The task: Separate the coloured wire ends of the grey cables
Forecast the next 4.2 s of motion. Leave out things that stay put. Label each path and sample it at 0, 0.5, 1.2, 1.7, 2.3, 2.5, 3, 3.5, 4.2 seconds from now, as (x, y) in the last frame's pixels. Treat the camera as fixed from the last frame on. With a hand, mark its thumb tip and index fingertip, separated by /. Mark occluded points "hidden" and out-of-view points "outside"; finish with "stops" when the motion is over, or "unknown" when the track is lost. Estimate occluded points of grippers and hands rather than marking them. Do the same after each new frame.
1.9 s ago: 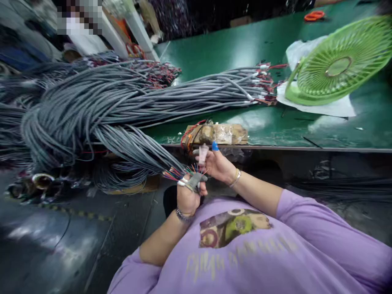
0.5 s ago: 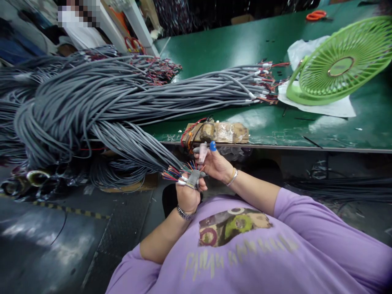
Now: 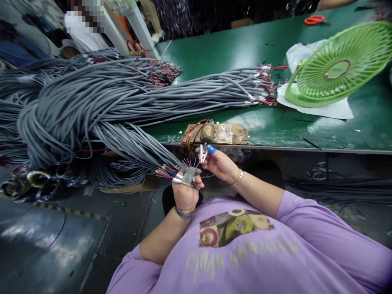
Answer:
bunch of grey cables with coloured wire ends: (140, 147) (141, 147) (141, 148) (141, 150) (138, 156) (138, 158) (140, 156) (138, 153) (142, 151)
left hand: (192, 168)/(196, 173) (195, 168)/(197, 172) (195, 172)/(200, 176) (196, 171)/(206, 170) (216, 190)/(212, 199) (214, 188)/(214, 188) (207, 182)/(207, 191) (199, 177)/(201, 182) (206, 178)/(205, 185)
right hand: (207, 145)/(201, 153) (206, 141)/(200, 151) (216, 142)/(208, 152) (219, 149)/(214, 156) (208, 188)/(205, 181) (208, 179)/(210, 176) (199, 181)/(206, 176) (202, 181)/(208, 179) (203, 177)/(206, 175)

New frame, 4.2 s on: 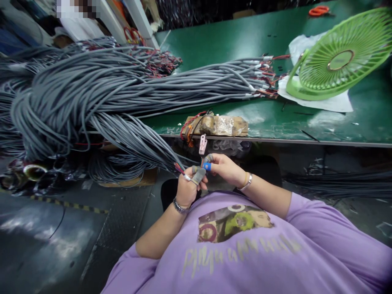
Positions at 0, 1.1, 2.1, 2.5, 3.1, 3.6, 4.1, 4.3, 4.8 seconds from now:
left hand: (204, 169)/(204, 176) (202, 168)/(202, 176) (202, 167)/(203, 176) (199, 166)/(200, 172) (195, 165)/(196, 169) (196, 165)/(197, 171) (197, 164)/(196, 172) (197, 162)/(197, 171) (200, 162)/(199, 170)
right hand: (201, 167)/(205, 167) (202, 164)/(204, 163) (202, 158)/(208, 160) (203, 165)/(206, 164) (201, 170)/(207, 170) (200, 160)/(205, 161) (207, 137)/(203, 150) (203, 139)/(202, 150) (206, 131)/(198, 146)

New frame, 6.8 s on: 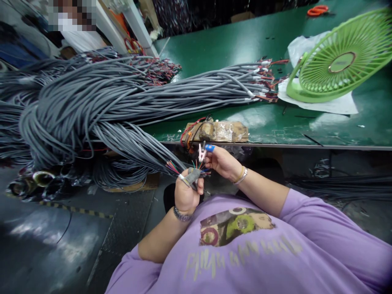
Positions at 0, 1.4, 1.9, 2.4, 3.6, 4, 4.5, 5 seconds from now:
left hand: (199, 169)/(198, 177) (196, 168)/(196, 174) (196, 168)/(197, 174) (198, 169)/(198, 175) (200, 174)/(201, 182) (198, 174)/(201, 180) (196, 170)/(198, 177) (202, 174)/(203, 183)
right hand: (204, 145)/(204, 152) (203, 145)/(201, 154) (206, 141)/(200, 154) (205, 139)/(199, 150) (203, 173)/(204, 171) (211, 152)/(213, 155) (208, 142)/(201, 155) (208, 169)/(204, 168)

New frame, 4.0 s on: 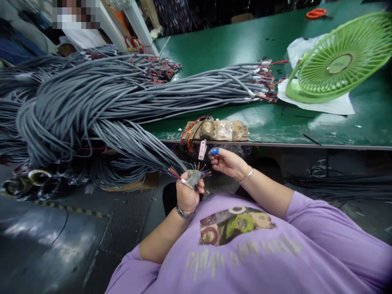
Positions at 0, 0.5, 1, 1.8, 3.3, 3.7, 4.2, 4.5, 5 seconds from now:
bunch of grey cables with coloured wire ends: (141, 147) (140, 144) (141, 146) (143, 146) (142, 143) (141, 144) (140, 144) (142, 145) (150, 143)
left hand: (198, 172)/(201, 178) (197, 168)/(198, 175) (203, 172)/(203, 181) (210, 178)/(209, 187) (200, 169)/(203, 177) (198, 166)/(201, 173) (199, 167)/(201, 174) (202, 173)/(203, 181) (211, 173)/(211, 182)
right hand: (211, 151)/(212, 154) (208, 140)/(201, 154) (208, 167)/(204, 166) (205, 171)/(202, 171) (210, 136)/(198, 150) (208, 141)/(202, 153) (209, 136)/(199, 151) (204, 165)/(207, 167) (210, 162)/(210, 166)

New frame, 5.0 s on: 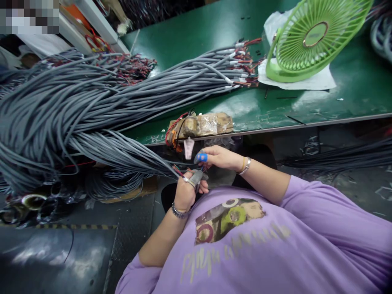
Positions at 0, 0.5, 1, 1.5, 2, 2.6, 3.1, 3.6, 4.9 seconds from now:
bunch of grey cables with coloured wire ends: (129, 152) (127, 152) (123, 154) (123, 154) (122, 155) (120, 155) (122, 155) (125, 151) (122, 152)
left hand: (201, 171)/(204, 179) (205, 175)/(207, 183) (190, 171)/(199, 175) (197, 173)/(204, 178) (187, 172)/(194, 177) (181, 171)/(188, 176) (191, 173)/(195, 182) (201, 176)/(201, 185) (191, 169)/(196, 178)
right hand: (198, 160)/(200, 163) (193, 171)/(199, 170) (196, 160)/(202, 164) (189, 170)/(196, 171) (188, 169)/(196, 169) (192, 178)/(201, 174) (192, 161)/(195, 165) (190, 167)/(195, 165) (191, 134)/(185, 151)

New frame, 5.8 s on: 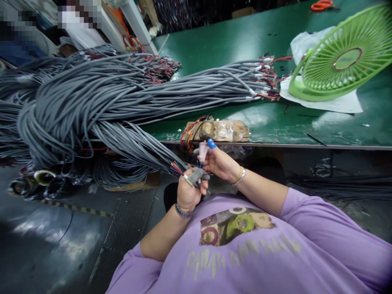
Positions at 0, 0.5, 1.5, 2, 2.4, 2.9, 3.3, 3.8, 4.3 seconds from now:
left hand: (201, 169)/(205, 177) (196, 168)/(200, 175) (197, 171)/(203, 177) (196, 167)/(201, 173) (197, 167)/(201, 174) (195, 172)/(200, 180) (202, 175)/(205, 182) (209, 176)/(211, 183) (199, 171)/(205, 175)
right hand: (208, 138)/(199, 153) (207, 142)/(202, 154) (209, 137)/(199, 150) (208, 140)/(200, 154) (205, 136)/(200, 150) (208, 144)/(201, 161) (205, 170)/(208, 170) (206, 165)/(209, 169) (204, 142)/(202, 158)

